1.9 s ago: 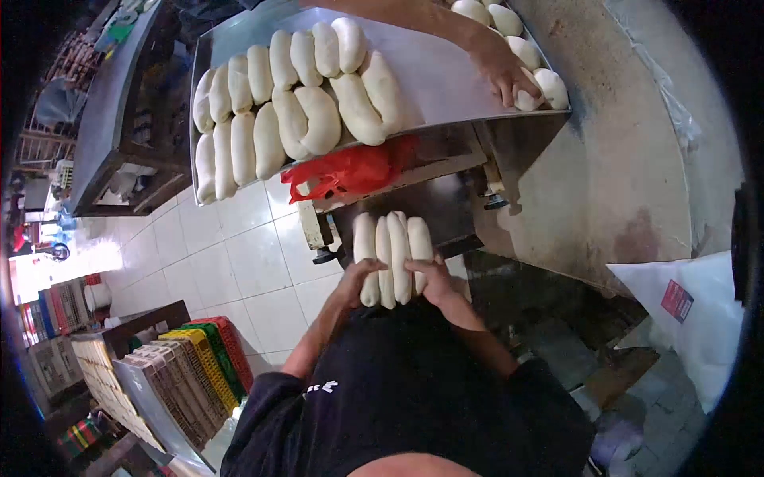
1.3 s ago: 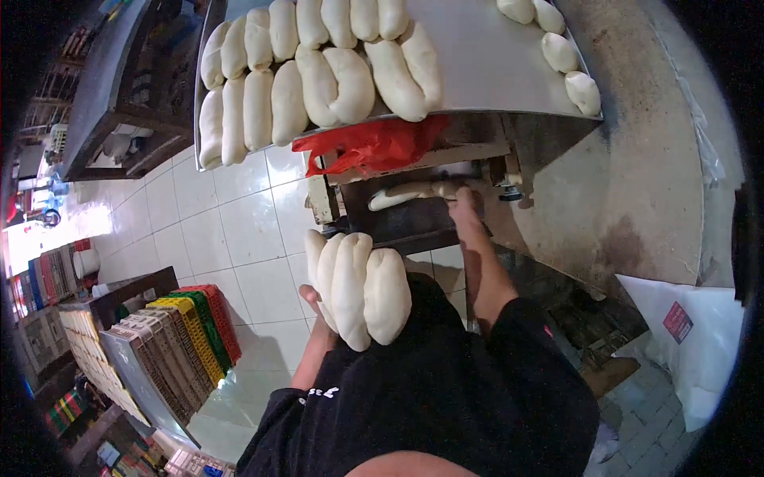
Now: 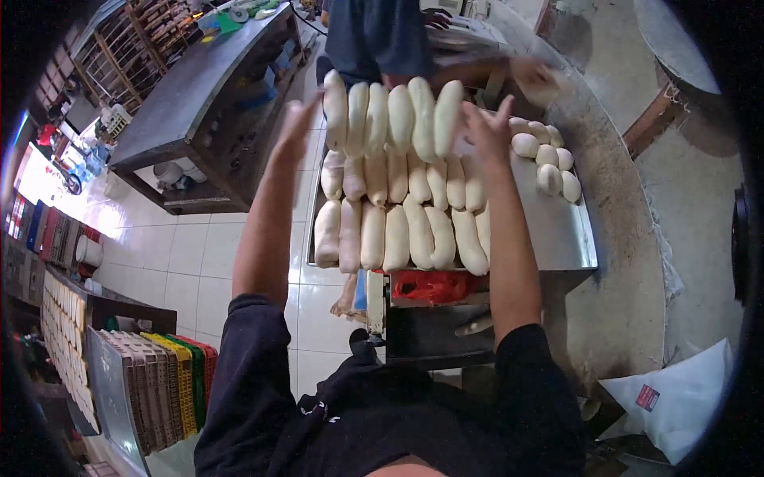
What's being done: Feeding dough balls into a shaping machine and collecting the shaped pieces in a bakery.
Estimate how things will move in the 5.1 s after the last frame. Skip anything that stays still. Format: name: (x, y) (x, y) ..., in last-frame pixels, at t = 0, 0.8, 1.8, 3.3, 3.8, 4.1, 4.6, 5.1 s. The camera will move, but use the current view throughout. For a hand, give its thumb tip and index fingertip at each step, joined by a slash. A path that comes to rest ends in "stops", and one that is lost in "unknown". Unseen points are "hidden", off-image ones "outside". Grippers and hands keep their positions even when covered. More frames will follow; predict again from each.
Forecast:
pair of shaped dough logs: (475, 326) (474, 325) (462, 137) stops
bunch of four dough logs: hidden hidden (443, 332) (404, 359) (534, 230) (516, 226) stops
pair of shaped dough logs: hidden hidden hidden hidden hidden hidden (477, 314) (488, 336)
left hand: (313, 93)/(318, 95) (420, 335)/(428, 320) (398, 318)/(378, 280) (412, 359)/(417, 345) (543, 250)/(531, 234) (436, 329)/(430, 317) (448, 346)/(448, 334) (431, 344)/(432, 333)
right hand: (476, 106)/(499, 100) (488, 327)/(482, 324) (477, 117)/(506, 104) (496, 337)/(490, 334) (583, 235)/(583, 217) (559, 313)/(564, 307) (494, 319)/(482, 317) (498, 332)/(487, 330)

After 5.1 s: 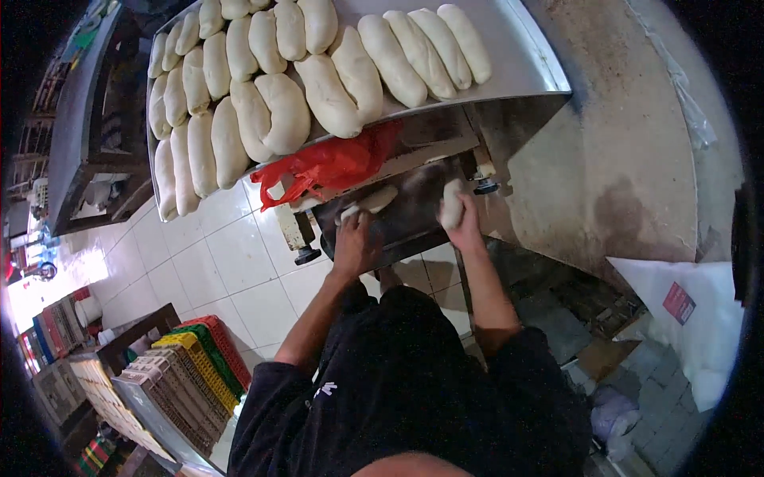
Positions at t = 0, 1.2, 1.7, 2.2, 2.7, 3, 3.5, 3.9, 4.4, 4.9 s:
pair of shaped dough logs: (451, 204) (504, 47) stops
shaped dough log: hidden (380, 212) (361, 251) outside outside outside outside outside outside hidden
shaped dough log: hidden (426, 190) (445, 219) outside outside outside outside outside outside hidden
pair of shaped dough logs: hidden hidden hidden hidden hidden hidden (400, 190) (431, 202) (523, 12) outside
left hand: (375, 235)/(372, 222) (367, 238)/(360, 212) (369, 236)/(363, 218) (290, 199)/(312, 174) (382, 231)/(383, 222) (404, 241)/(404, 231) (370, 246)/(365, 227) (351, 262)/(357, 243) (362, 251)/(348, 82) (335, 273)/(332, 263)
right hand: (461, 197)/(447, 197) (437, 201)/(439, 200) (453, 206)/(439, 198) outside (441, 211)/(436, 212) (445, 188)/(439, 187) (434, 191)/(429, 195) (445, 194)/(436, 191) (529, 31)/outside (494, 138)/(495, 133)

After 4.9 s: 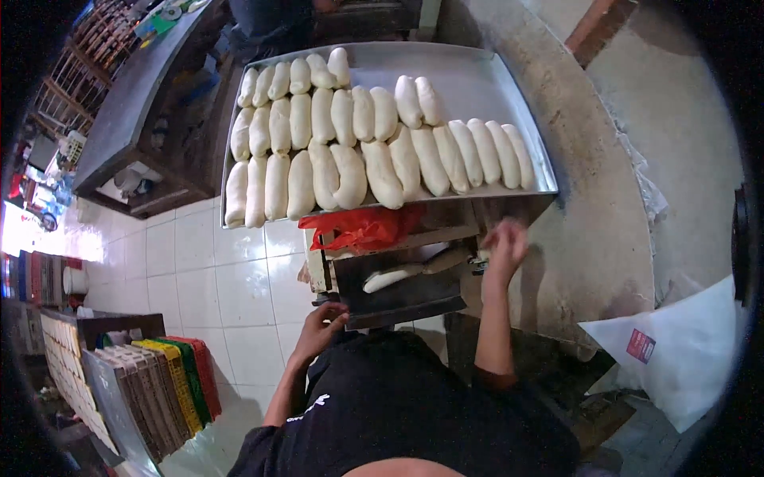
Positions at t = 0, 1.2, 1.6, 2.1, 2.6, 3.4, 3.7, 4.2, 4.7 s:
pair of shaped dough logs: (415, 270) (465, 253) (467, 317) (491, 342) (497, 291) (457, 100) (457, 100) (457, 100) hidden
pair of shaped dough logs: hidden hidden (380, 277) (451, 269) (412, 289) (415, 99) (415, 99) (415, 99) hidden
pair of shaped dough logs: hidden hidden hidden hidden hidden (421, 266) (405, 303) (414, 289) (394, 77)
left hand: (350, 315)/(348, 308) (437, 290)/(443, 258) (390, 300)/(384, 278) (450, 282)/(447, 264) (417, 270)/(420, 254) (393, 291)/(387, 271) (380, 316)/(388, 318) (388, 312)/(387, 290) (356, 93)/(339, 20)
right hand: (493, 226)/(495, 223) (482, 272)/(460, 254) (487, 323)/(461, 290) (506, 350)/(493, 319) (506, 298)/(494, 272) (446, 273)/(456, 273) (450, 275)/(448, 268) (443, 271)/(446, 271) (417, 63)/(472, 30)

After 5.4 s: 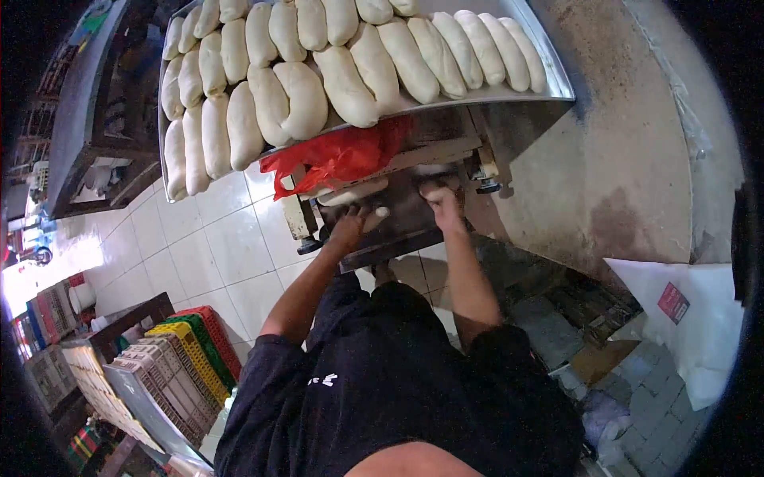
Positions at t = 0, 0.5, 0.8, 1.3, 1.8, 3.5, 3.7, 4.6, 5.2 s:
bunch of six dough logs: (371, 219) (366, 248) (317, 272) (377, 246) (386, 242) (387, 236) (437, 114) outside outside
bunch of five dough logs: hidden hidden hidden hidden hidden hidden (373, 214) (373, 214) (312, 265)
left hand: (365, 231)/(368, 209) (350, 235)/(369, 232) (295, 270)/(316, 258) (341, 234)/(369, 221) (340, 232)/(367, 221) (291, 243)/(330, 220) (321, 90)/(365, 73) outside (288, 252)/(309, 228)
right hand: (441, 185)/(438, 181) (391, 221)/(387, 207) (363, 201)/(390, 196) (443, 195)/(450, 183) (430, 217)/(422, 204) (463, 219)/(443, 204) (563, 114)/(526, 70) (477, 185)/(475, 187) (446, 218)/(446, 211)

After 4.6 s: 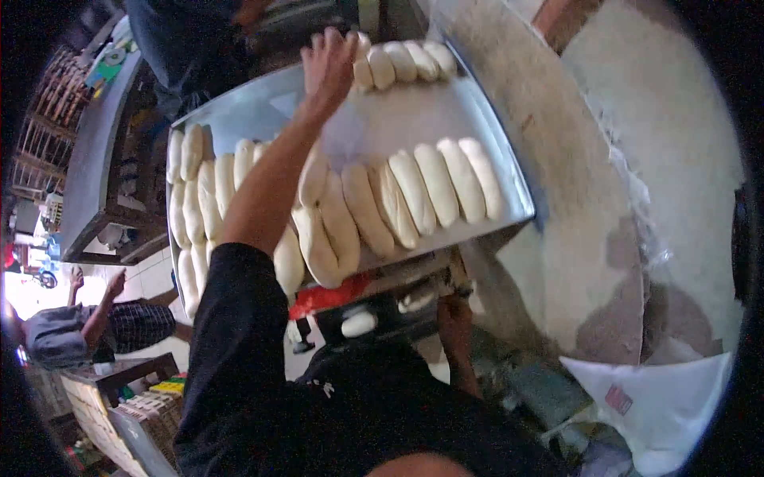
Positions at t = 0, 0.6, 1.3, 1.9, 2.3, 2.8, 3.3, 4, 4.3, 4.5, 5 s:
bunch of five dough logs: (358, 323) (306, 363) (338, 351) (322, 385) (276, 414) (287, 409) (381, 306) (419, 104) stops
bunch of six dough logs: hidden hidden hidden hidden hidden hidden hidden (347, 319) (352, 303) (354, 303) (333, 340)
left hand: (345, 58)/(345, 36) (282, 369)/(298, 347) (314, 368)/(323, 354) (270, 399)/(293, 386) (235, 425)/(254, 406) (245, 417)/(266, 402) (302, 331)/(329, 307) (332, 339)/(335, 328) (355, 318)/(341, 299) (355, 320)/(345, 309) (331, 335)/(343, 331)
right hand: (446, 297)/(445, 298) (425, 318)/(427, 310) (418, 326)/(409, 308) (374, 315)/(379, 306) (362, 310)/(369, 310) (362, 306)/(367, 301) (419, 348)/(426, 299) (441, 310)/(444, 304) (430, 291)/(443, 294) (434, 302)/(435, 298) (370, 326)/(381, 308)

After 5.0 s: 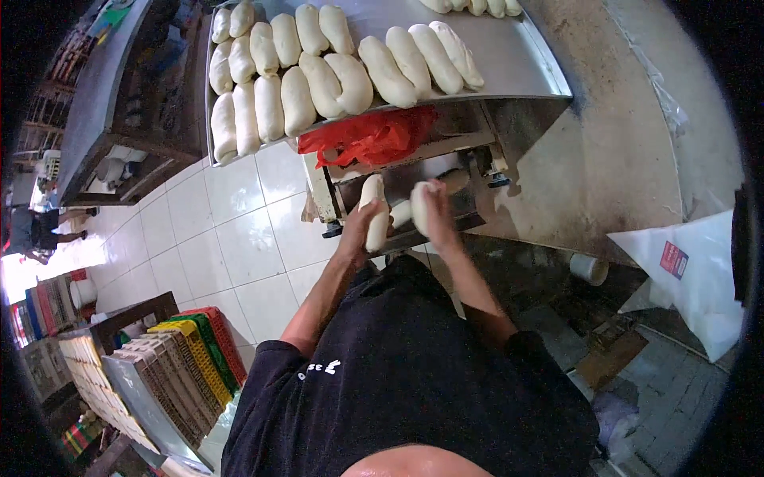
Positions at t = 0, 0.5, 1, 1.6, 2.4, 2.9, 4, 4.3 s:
bunch of six dough logs: (374, 212) (333, 253) (392, 245) (325, 277) (348, 250) (500, 25) (491, 32) (491, 32)
short dough log: hidden hidden hidden hidden (395, 199) (395, 199) (372, 235) (343, 247)
short dough log: hidden hidden hidden hidden (454, 185) (454, 185) (462, 198) (461, 199)
left hand: (375, 200)/(384, 204) (313, 242)/(333, 235) (367, 231)/(379, 229) (287, 273)/(310, 252) (305, 243)/(336, 233) outside (363, 212)/(381, 217) (338, 241)/(351, 217)
right hand: (420, 189)/(426, 179) (454, 183)/(464, 185) (429, 225)/(415, 218) (446, 190)/(445, 177) (444, 220)/(438, 211) (564, 2)/(568, 2) (471, 186)/(466, 186) (472, 196)/(467, 193)

